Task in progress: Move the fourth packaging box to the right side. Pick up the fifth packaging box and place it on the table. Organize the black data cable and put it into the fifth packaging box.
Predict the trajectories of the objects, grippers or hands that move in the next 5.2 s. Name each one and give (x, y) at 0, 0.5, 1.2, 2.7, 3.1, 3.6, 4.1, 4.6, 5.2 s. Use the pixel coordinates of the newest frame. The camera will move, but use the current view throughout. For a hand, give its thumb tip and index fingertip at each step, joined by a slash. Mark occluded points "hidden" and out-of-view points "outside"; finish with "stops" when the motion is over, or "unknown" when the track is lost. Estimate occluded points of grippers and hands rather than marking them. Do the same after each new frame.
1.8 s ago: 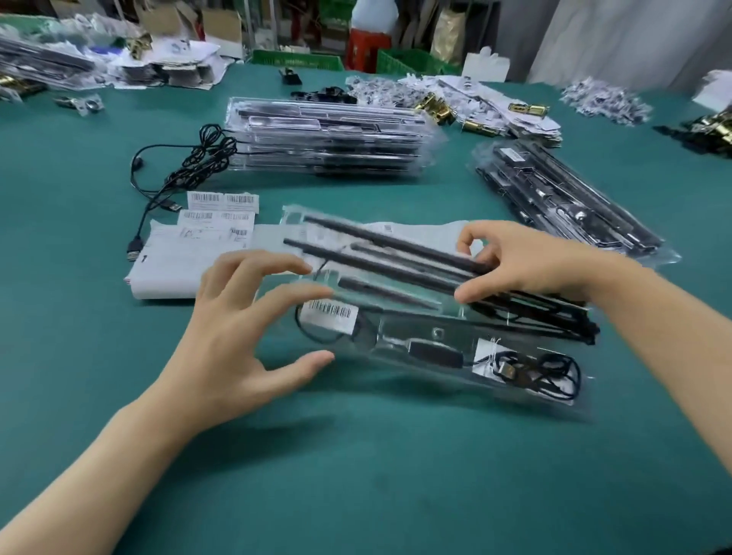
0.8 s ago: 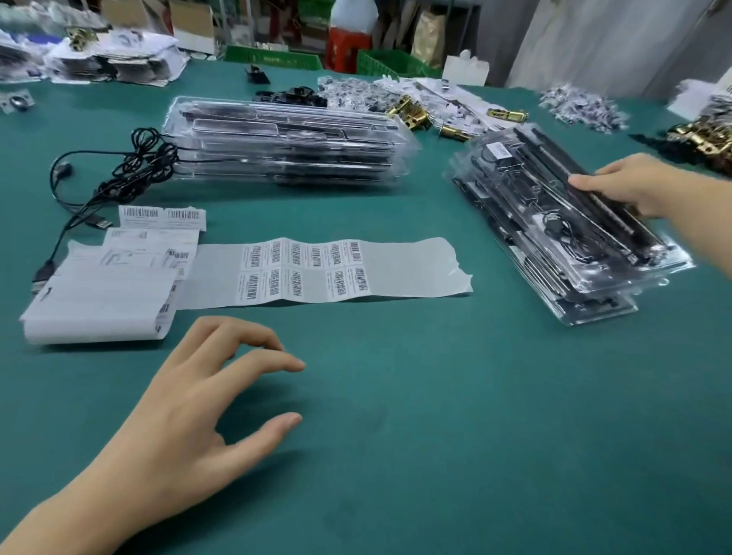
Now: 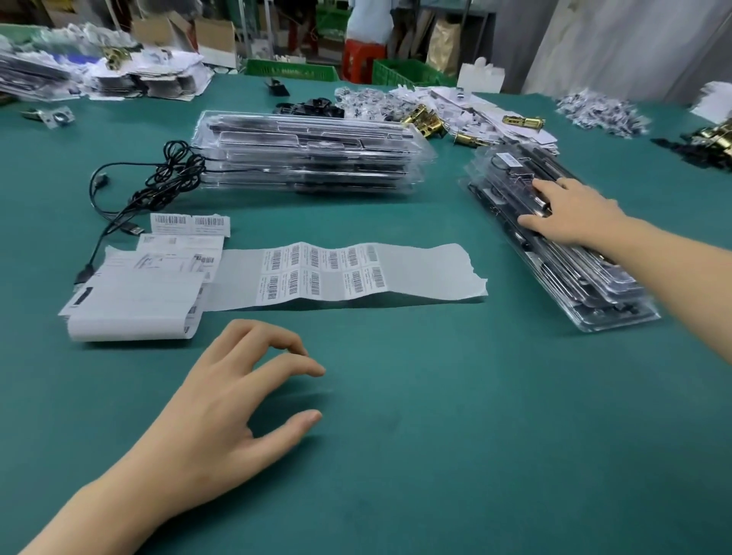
clear blister pack of black rods: (313, 133) (313, 133) (337, 134) (467, 179) (476, 323) (418, 348) (427, 348) (409, 347) (394, 377)
black USB data cable: hidden hidden hidden (108, 209) (221, 360) (172, 379) (206, 393) (258, 409) (228, 402)
left hand: (314, 413)/(319, 376) (293, 204)/(287, 184) (281, 149)/(261, 134) (185, 212)/(146, 54) (256, 363)/(262, 347) (236, 395)/(211, 391) (235, 381)/(197, 398) (284, 386)/(244, 414) (252, 385)/(220, 405)
right hand: (517, 217)/(538, 181) (335, 286)/(343, 259) (340, 283)/(348, 264) (518, 214)/(480, 221) (506, 334)/(480, 332) (444, 346)/(421, 344) (408, 346)/(420, 343) (400, 349)/(417, 348) (327, 418)/(340, 413)

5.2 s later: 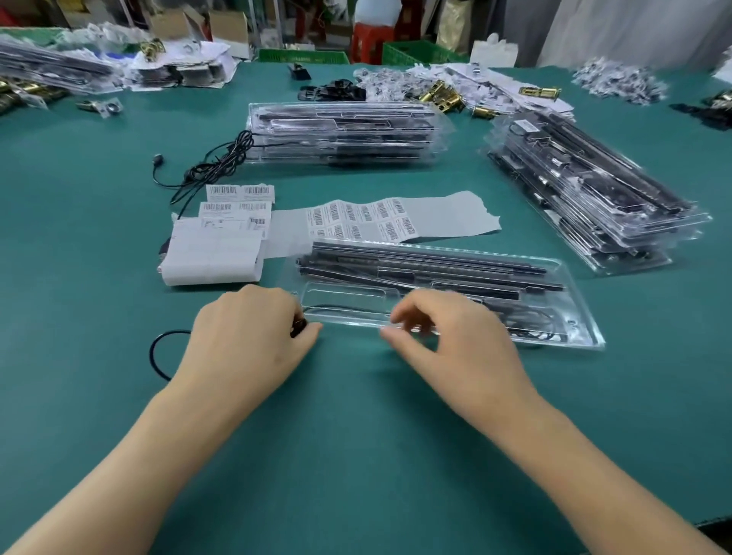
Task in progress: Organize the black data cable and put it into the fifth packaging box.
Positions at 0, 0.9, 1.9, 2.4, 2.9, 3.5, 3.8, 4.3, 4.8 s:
black USB data cable: (296, 327) (272, 319) (277, 324) (261, 337) (254, 342) (291, 328) (310, 296) (304, 281) (308, 282)
left hand: (315, 313)/(289, 331) (300, 313)/(296, 338) (323, 329)/(312, 343) (290, 359)/(294, 342) (262, 365)/(272, 344) (309, 323)/(325, 309) (318, 269)/(328, 257) (293, 280)/(294, 281) (276, 256)/(290, 274)
right hand: (382, 331)/(392, 328) (343, 298)/(354, 309) (343, 307)/(355, 311) (348, 332)/(341, 305) (363, 336)/(350, 314) (362, 336)/(354, 314) (331, 295)/(325, 291) (326, 288)/(326, 273) (334, 278)/(333, 282)

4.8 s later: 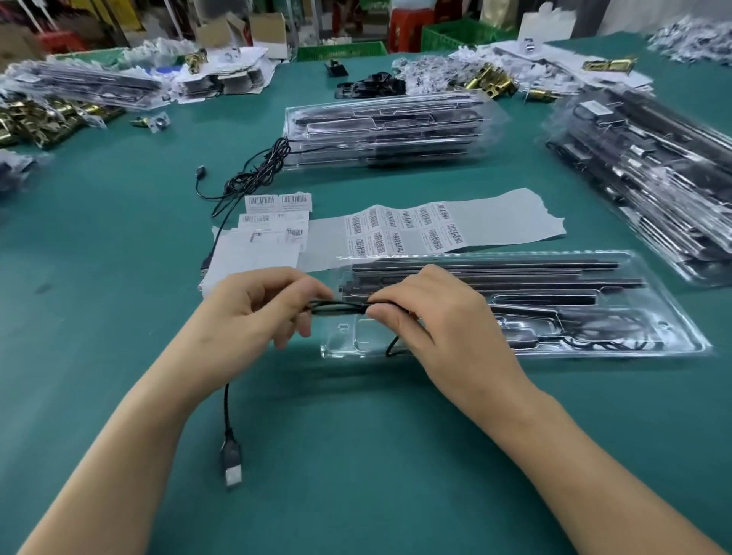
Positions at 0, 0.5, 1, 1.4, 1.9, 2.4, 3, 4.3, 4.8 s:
black USB data cable: (347, 307) (373, 288) (399, 266) (371, 277) (348, 290) (330, 302) (324, 301) (337, 291) (348, 297)
left hand: (312, 282)/(328, 297) (352, 351)/(355, 347) (339, 287)/(352, 274) (352, 293)/(345, 246) (358, 285)/(351, 251) (325, 277)/(333, 268) (315, 273)/(330, 265) (336, 273)/(330, 272) (351, 283)/(333, 277)
right hand: (375, 303)/(374, 304) (392, 288)/(390, 310) (392, 284)/(379, 290) (373, 299)/(365, 327) (353, 321)/(357, 350) (380, 395)/(379, 369) (357, 369)/(368, 353) (387, 325)/(382, 323) (398, 320)/(377, 341)

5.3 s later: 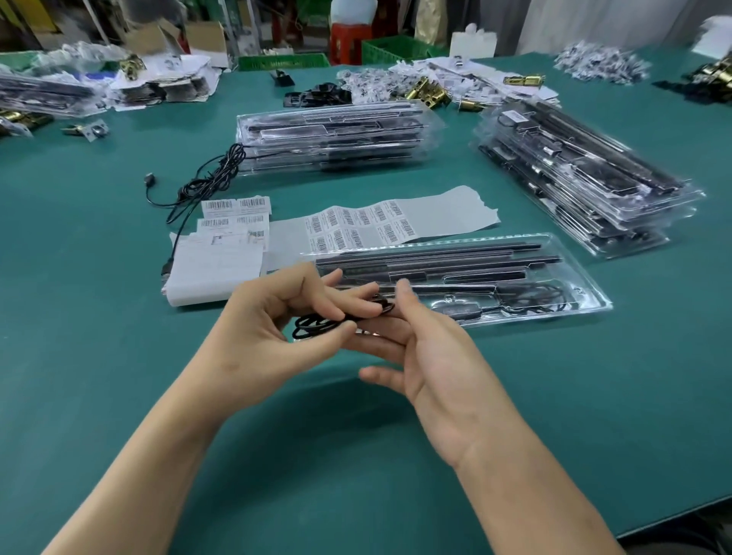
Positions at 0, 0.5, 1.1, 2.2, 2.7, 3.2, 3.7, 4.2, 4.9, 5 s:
black USB data cable: (337, 318) (353, 323) (372, 328) (349, 357) (351, 361) (365, 368) (382, 368) (425, 360) (413, 359) (410, 361)
left hand: (353, 323)/(330, 319) (363, 345)/(370, 302) (369, 355)/(379, 294) (340, 363)/(361, 347) (341, 348)/(335, 374) (351, 360)/(350, 364) (376, 355)/(375, 366) (407, 351)/(416, 352) (417, 387)/(421, 333) (409, 384)/(421, 336)
right hand: (396, 280)/(352, 302) (386, 308)/(380, 319) (390, 310)/(386, 302) (360, 357)/(369, 360) (360, 353)/(367, 349) (378, 347)/(362, 366) (396, 347)/(376, 368) (433, 349)/(422, 366) (418, 344)/(416, 360) (416, 345)/(415, 364)

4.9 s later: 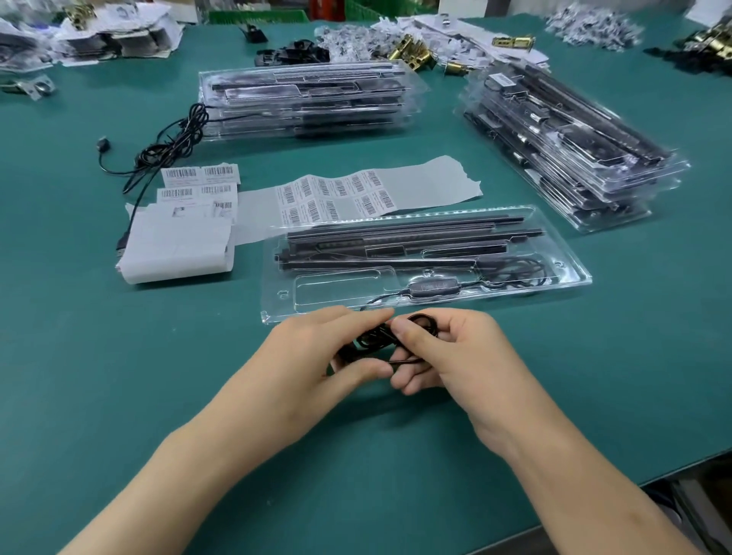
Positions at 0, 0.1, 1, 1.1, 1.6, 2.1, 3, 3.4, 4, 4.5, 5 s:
clear blister pack of black rods: (420, 257) (420, 257) (420, 257) (420, 257) (420, 257) (420, 257) (411, 257) stops
black USB data cable: (387, 338) (384, 339) (380, 328) (375, 331) (374, 333) (374, 332) (354, 341) (353, 340) (361, 332) (383, 336) (381, 321)
left hand: (390, 366)/(396, 310) (382, 363)/(395, 313) (372, 340)/(390, 312) (366, 347)/(388, 316) (362, 352)/(384, 320) (345, 323)/(346, 284) (342, 303)/(327, 308) (344, 301)/(330, 306) (348, 301)/(334, 302) stops
right hand: (393, 322)/(390, 338) (391, 323)/(389, 342) (387, 318)/(373, 350) (382, 323)/(370, 351) (381, 324)/(369, 346) (381, 316)/(372, 341) (353, 323)/(362, 343) (354, 321)/(357, 338) (353, 316)/(359, 337) (370, 314)/(377, 335) (385, 300)/(372, 314)

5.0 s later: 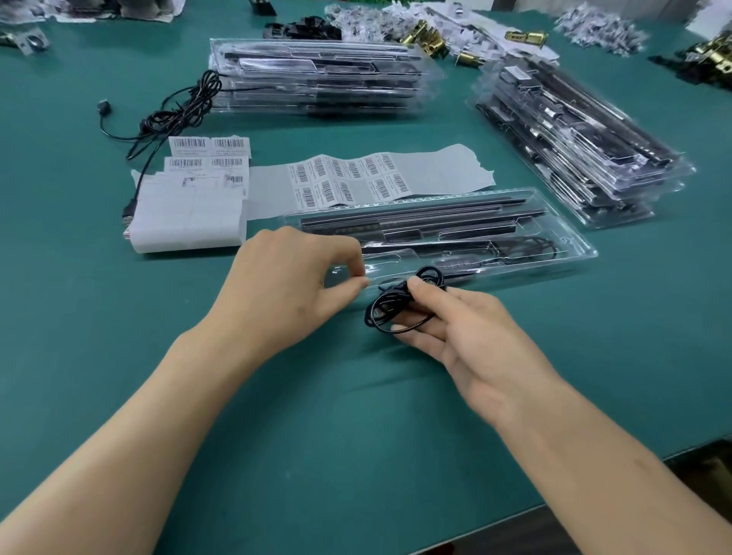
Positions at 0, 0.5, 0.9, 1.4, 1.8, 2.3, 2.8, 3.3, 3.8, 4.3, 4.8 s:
black USB data cable: (400, 302) (389, 300) (390, 304) (397, 295) (397, 327) (391, 319) (403, 301) (396, 308) (381, 308) (393, 313) (392, 312)
right hand: (406, 282)/(392, 295) (395, 283)/(386, 300) (396, 287)/(392, 316) (405, 279)/(398, 293) (401, 307)/(397, 328) (389, 297)/(403, 318) (394, 290)/(411, 299) (391, 294)/(404, 302) (378, 283)/(380, 312) (392, 303)/(397, 318) (420, 282)/(408, 306)

